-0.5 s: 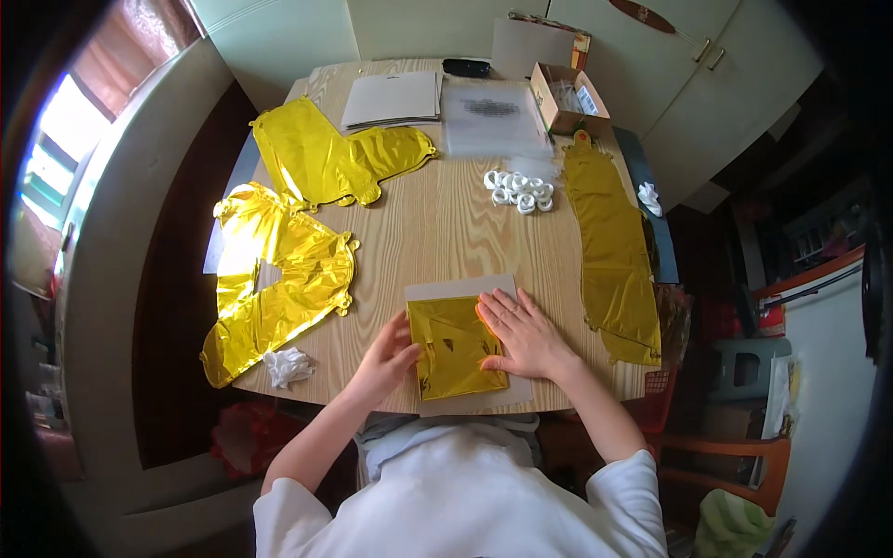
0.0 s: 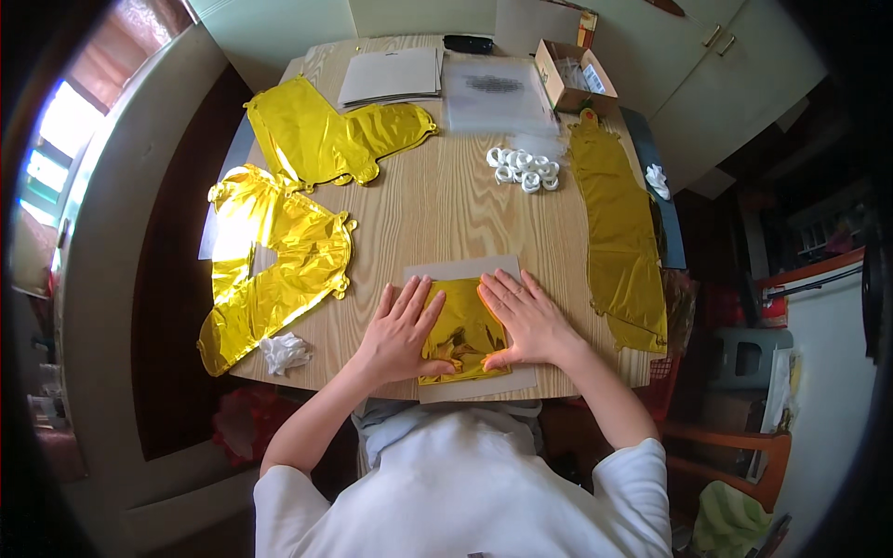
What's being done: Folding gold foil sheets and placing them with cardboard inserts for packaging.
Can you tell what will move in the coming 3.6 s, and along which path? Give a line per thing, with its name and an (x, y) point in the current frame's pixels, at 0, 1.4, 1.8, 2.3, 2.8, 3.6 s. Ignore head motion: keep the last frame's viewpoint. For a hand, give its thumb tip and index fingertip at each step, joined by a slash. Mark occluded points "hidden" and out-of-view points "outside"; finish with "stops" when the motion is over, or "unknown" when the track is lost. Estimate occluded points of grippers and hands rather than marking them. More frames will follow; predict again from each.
left hand: (450, 367)/(439, 291) (468, 375)/(490, 308) (467, 377)/(490, 311) unknown
right hand: (486, 366)/(486, 283) (492, 378)/(492, 332) (491, 400)/(488, 382) (481, 404)/(490, 378) stops

